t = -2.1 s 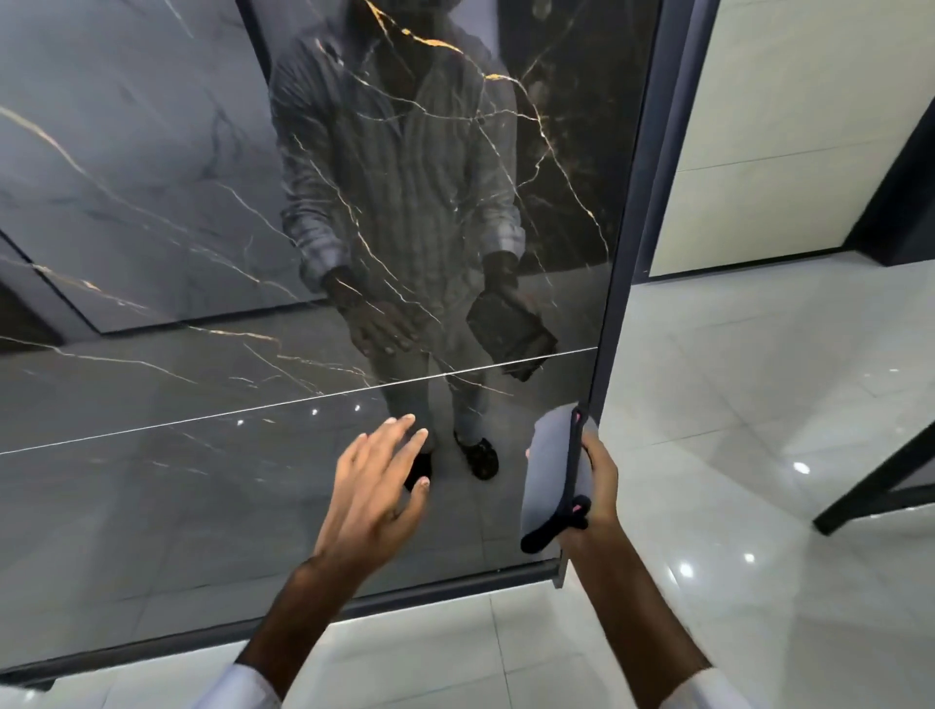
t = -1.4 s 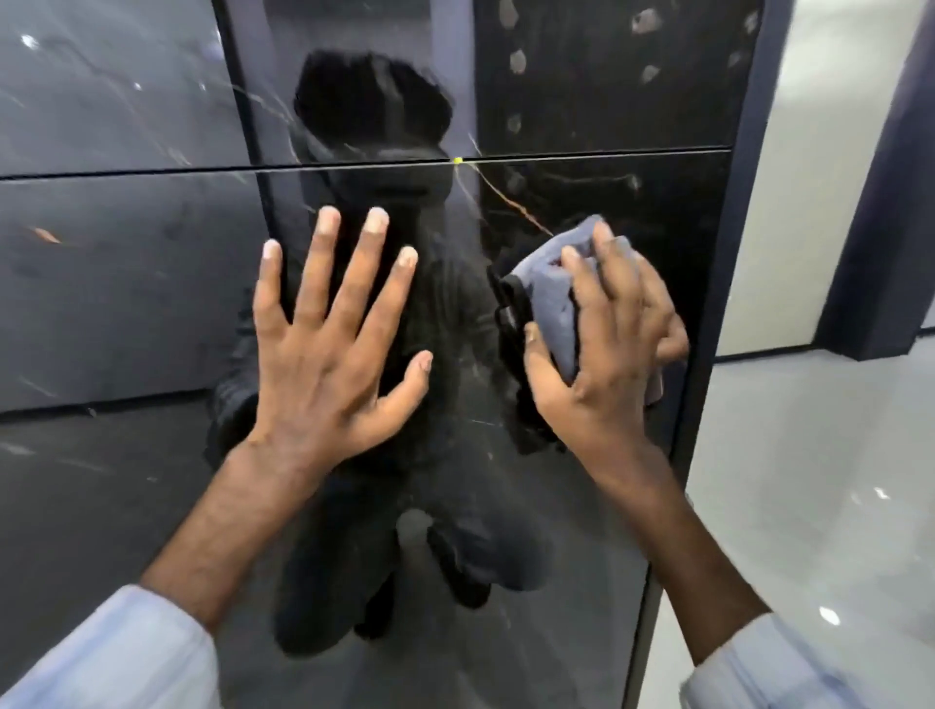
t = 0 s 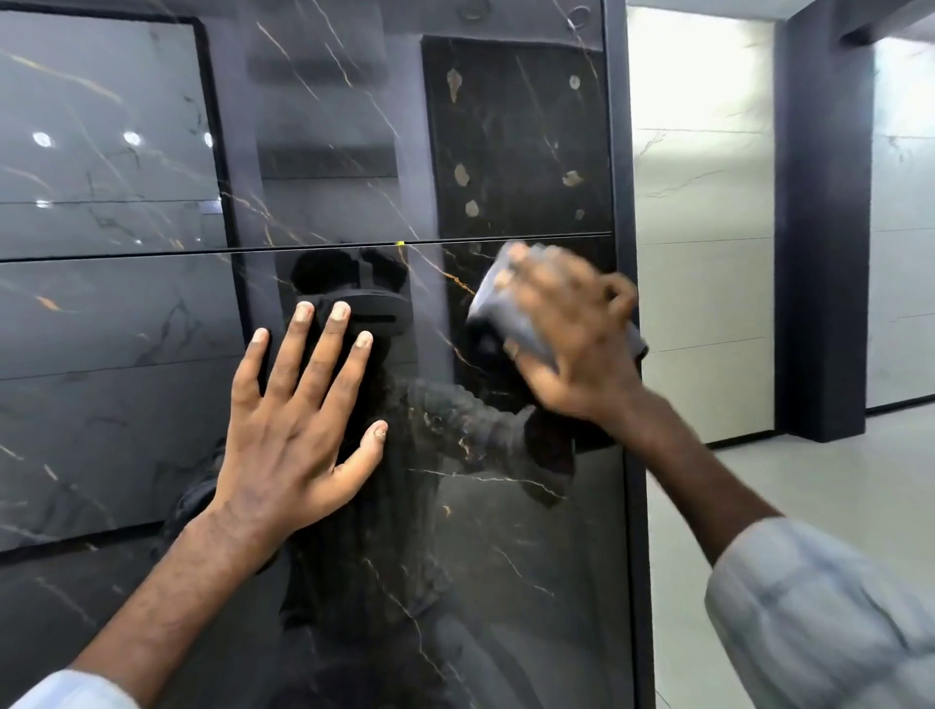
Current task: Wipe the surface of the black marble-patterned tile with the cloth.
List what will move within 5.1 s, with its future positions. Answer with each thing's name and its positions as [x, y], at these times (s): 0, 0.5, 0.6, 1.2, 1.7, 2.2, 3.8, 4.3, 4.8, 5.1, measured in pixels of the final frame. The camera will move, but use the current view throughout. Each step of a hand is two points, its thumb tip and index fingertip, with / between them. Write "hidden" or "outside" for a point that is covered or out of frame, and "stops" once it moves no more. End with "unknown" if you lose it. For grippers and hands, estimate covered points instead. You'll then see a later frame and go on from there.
grey-blue cloth with black trim: [533, 310] [498, 544] [514, 524] [518, 654] [606, 697] [523, 597] outside outside outside outside
left hand: [373, 409]/[348, 328] [392, 557]/[384, 475] [390, 561]/[382, 479] [404, 629]/[397, 548] [419, 674]/[413, 602] [419, 678]/[411, 609] [416, 682]/[405, 616] [416, 677]/[406, 611] [410, 675]/[393, 610] outside/[350, 689]
right hand: [513, 337]/[509, 267] [485, 567]/[463, 508] [505, 546]/[478, 487] [515, 677]/[483, 617] [591, 685]/[648, 657] [493, 613]/[530, 560] outside unknown

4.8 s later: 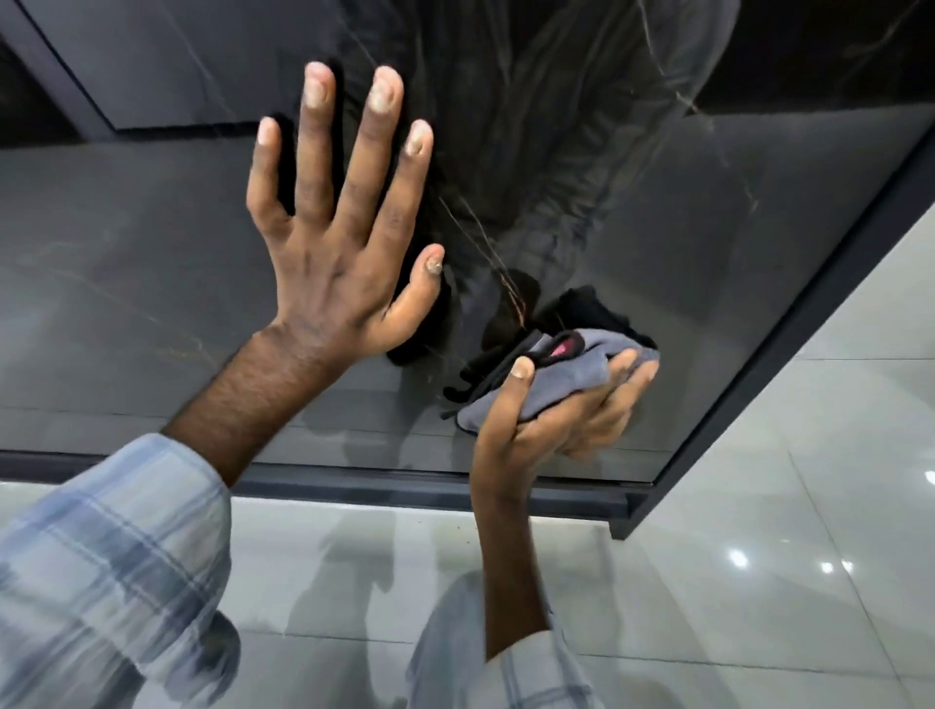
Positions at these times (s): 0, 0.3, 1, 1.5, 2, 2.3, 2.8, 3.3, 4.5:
grey-blue cloth with black trim: [555, 377] [557, 401] [468, 424] [465, 460] [498, 428] [440, 451] [544, 307] [466, 227] outside
left hand: [424, 225]/[392, 109] [362, 305]/[333, 215] [304, 385]/[301, 334] [309, 389]/[299, 334] [321, 388]/[308, 335] [281, 394]/[278, 335] [258, 306]/[210, 228] [263, 305]/[214, 223] [100, 95]/outside
right hand: [539, 365]/[631, 358] [531, 387]/[621, 386] [491, 405]/[523, 428] [495, 454]/[518, 461] [485, 406]/[535, 435] [469, 431]/[509, 455] [503, 286]/[616, 310] [404, 231]/[504, 183] unknown

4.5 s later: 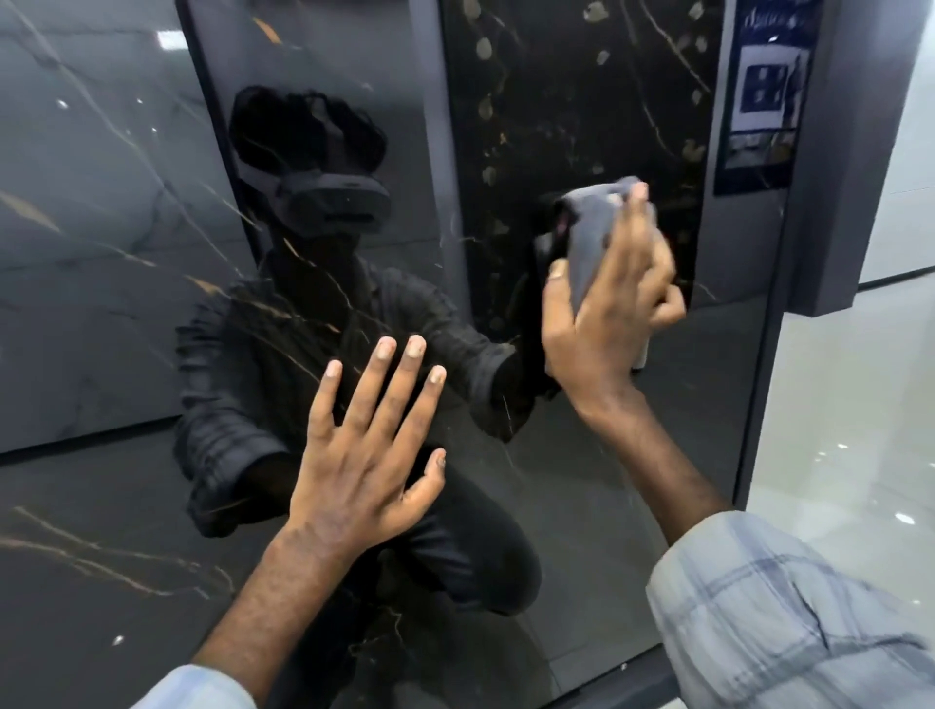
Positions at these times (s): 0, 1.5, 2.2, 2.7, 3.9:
grey-blue cloth with black trim: [599, 256] [453, 115] [510, 47] [477, 171] [498, 400]
left hand: [430, 437]/[424, 360] [217, 213]/[172, 84] [219, 235]/[160, 110] [284, 398]/[242, 300] [330, 500]/[288, 429]
right hand: [540, 279]/[590, 205] [434, 156]/[411, 61] [434, 77]/outside [436, 195]/[479, 96] [470, 420]/[499, 360]

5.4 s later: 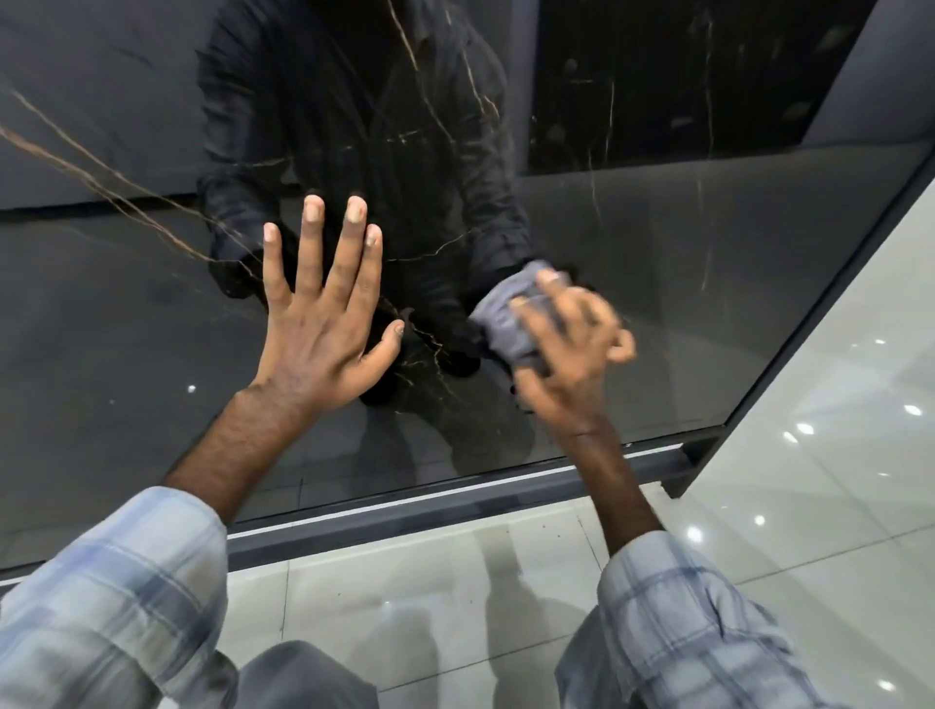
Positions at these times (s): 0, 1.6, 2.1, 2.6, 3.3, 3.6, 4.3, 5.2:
grey-blue cloth with black trim: [523, 319] [571, 372] [564, 405] [482, 424] [423, 473] [443, 473] [540, 310] [467, 10]
left hand: [390, 306]/[353, 217] [406, 308]/[346, 234] [335, 358]/[298, 284] [295, 414]/[267, 357] [292, 420]/[270, 366] [304, 445]/[307, 380] [267, 259]/[247, 167] [171, 63]/outside
right hand: [537, 335]/[549, 292] [539, 357]/[588, 329] [573, 377]/[600, 389] [493, 398]/[522, 412] [452, 463]/[453, 473] [474, 445]/[470, 447] [533, 300]/[589, 323] [446, 52]/outside

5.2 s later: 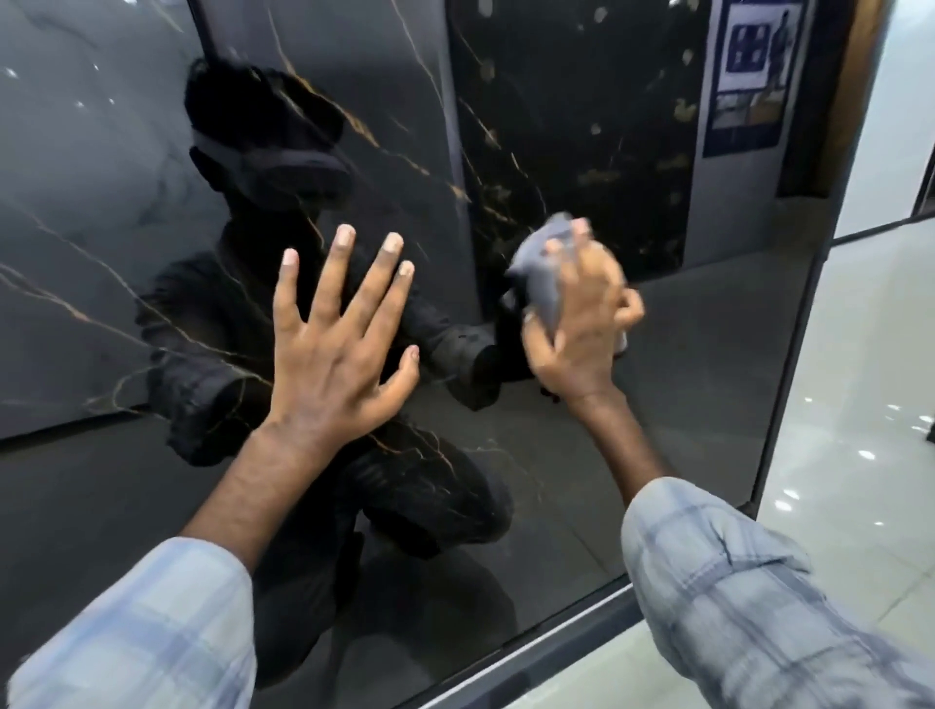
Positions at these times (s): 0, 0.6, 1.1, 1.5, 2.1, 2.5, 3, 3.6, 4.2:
grey-blue cloth with black trim: [555, 278] [604, 156] [451, 85] [468, 26] [366, 10] outside outside [407, 149] [469, 295]
left hand: [404, 336]/[388, 256] [348, 212]/[318, 103] [350, 225]/[317, 112] [351, 226]/[316, 110] [249, 252]/[216, 143] [249, 254]/[213, 149] [248, 257]/[213, 151] [240, 367]/[225, 276] [225, 386]/[230, 313]
right hand: [544, 298]/[587, 234] [540, 167]/[598, 112] [431, 129]/[425, 13] [436, 50]/outside [369, 66]/outside [325, 57]/outside [375, 22]/outside [362, 171]/[409, 99] [441, 265]/[503, 237]

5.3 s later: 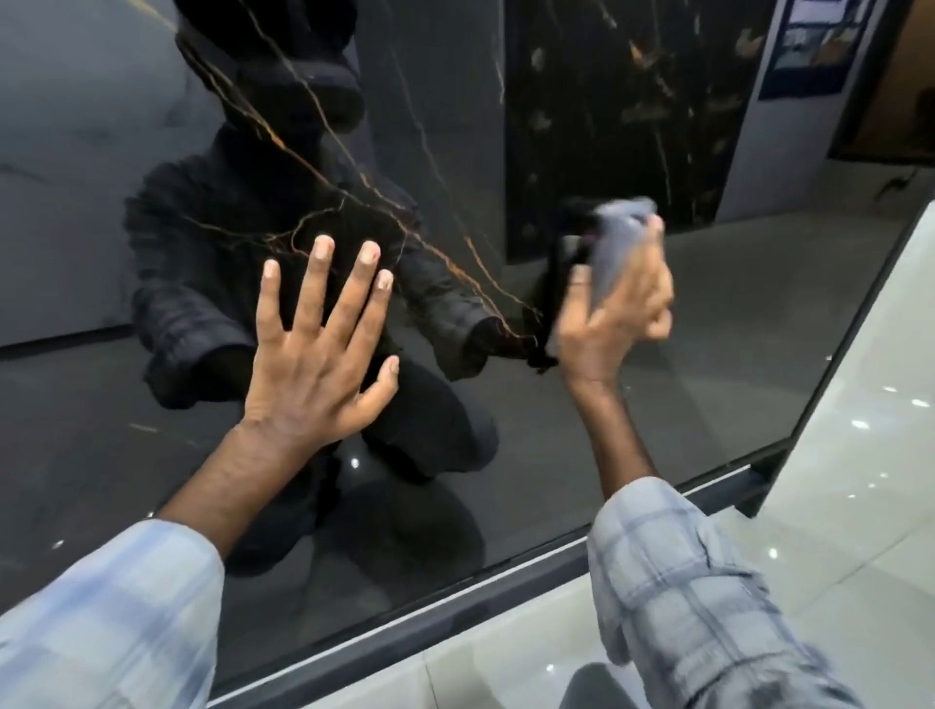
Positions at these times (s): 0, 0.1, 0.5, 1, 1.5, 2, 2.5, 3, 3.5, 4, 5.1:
grey-blue cloth with black trim: [603, 266] [649, 327] [607, 370] [595, 473] [513, 414] [545, 522] [552, 487] [482, 448] [463, 532] [458, 367] [444, 135]
left hand: [384, 343]/[364, 261] [386, 344]/[366, 263] [389, 350]/[376, 269] [408, 398]/[412, 331] [409, 414]/[409, 351] [410, 445]/[407, 388] [414, 450]/[409, 395] [402, 500]/[404, 444] [397, 512]/[402, 450] [332, 380]/[305, 298] [225, 216]/[165, 77]
right hand: [578, 269]/[635, 237] [642, 332]/[678, 338] [599, 349]/[639, 354] [603, 456]/[626, 477] [490, 422]/[538, 388] [577, 502]/[582, 528] [547, 496]/[574, 503] [450, 465]/[496, 428] [504, 508]/[514, 532] [426, 399]/[452, 340] [388, 149]/[436, 59]

